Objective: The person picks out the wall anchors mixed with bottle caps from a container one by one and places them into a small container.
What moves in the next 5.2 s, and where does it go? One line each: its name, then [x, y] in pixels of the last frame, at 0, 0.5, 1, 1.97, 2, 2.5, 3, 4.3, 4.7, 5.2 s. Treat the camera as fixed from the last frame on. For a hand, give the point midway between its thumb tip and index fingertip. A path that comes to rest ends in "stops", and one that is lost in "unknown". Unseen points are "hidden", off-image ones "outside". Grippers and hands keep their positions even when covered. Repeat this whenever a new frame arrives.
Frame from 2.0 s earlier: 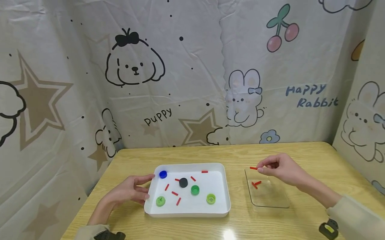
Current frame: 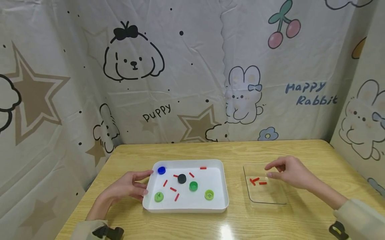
right hand: [263, 172] [247, 167] [223, 167] [198, 170] [198, 170] [191, 172] stops

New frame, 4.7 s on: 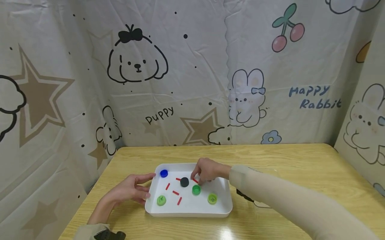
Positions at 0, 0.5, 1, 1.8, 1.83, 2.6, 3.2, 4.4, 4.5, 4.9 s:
red wall anchor: [196, 181] [195, 179] [193, 176] [198, 173] [199, 173] [213, 177] [229, 178] [267, 179] [270, 179] [277, 180]
right hand: [194, 180] [195, 178] [193, 176] [198, 174] [198, 174] [212, 177] [226, 177] [263, 178] [266, 178] [274, 179]

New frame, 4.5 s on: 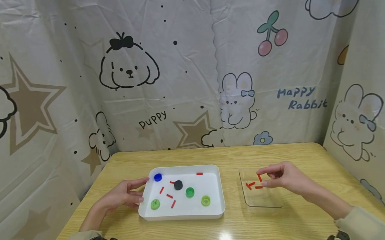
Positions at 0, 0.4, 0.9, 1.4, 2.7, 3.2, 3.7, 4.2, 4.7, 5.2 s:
red wall anchor: [260, 178] [267, 179] [259, 179] [253, 181] [259, 192] [259, 192] [259, 192] hidden hidden hidden
right hand: [256, 177] [264, 178] [256, 179] [250, 181] [233, 176] [217, 175] [206, 176] [203, 175] [201, 178] [202, 179]

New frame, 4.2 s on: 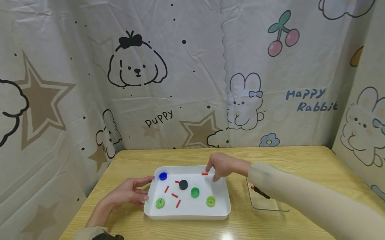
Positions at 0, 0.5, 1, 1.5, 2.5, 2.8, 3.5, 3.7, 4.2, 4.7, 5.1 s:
red wall anchor: [205, 175] [205, 175] [204, 178] [202, 181] [200, 181] [201, 182] [200, 182] [199, 179] [202, 175] [205, 174] [214, 174]
right hand: [209, 175] [207, 178] [207, 180] [204, 180] [200, 181] [200, 182] [200, 180] [199, 179] [201, 175] [204, 174] [212, 173]

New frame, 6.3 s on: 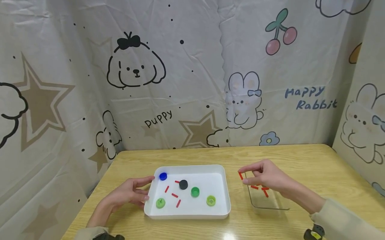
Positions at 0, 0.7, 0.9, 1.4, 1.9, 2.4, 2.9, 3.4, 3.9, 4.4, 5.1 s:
red wall anchor: [241, 176] [254, 178] [256, 179] [258, 183] [256, 185] [250, 189] [250, 189] [250, 189] hidden hidden hidden
right hand: [238, 174] [251, 177] [254, 179] [255, 183] [253, 185] [251, 183] [237, 179] [213, 184] [196, 193] [187, 197] [183, 198]

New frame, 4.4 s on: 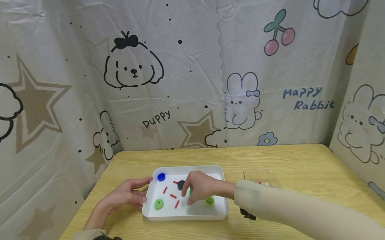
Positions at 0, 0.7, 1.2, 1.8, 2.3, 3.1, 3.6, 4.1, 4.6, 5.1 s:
red wall anchor: [177, 204] [177, 204] [177, 204] [178, 204] [180, 200] [181, 201] [180, 201] [180, 201] [180, 200] [182, 195]

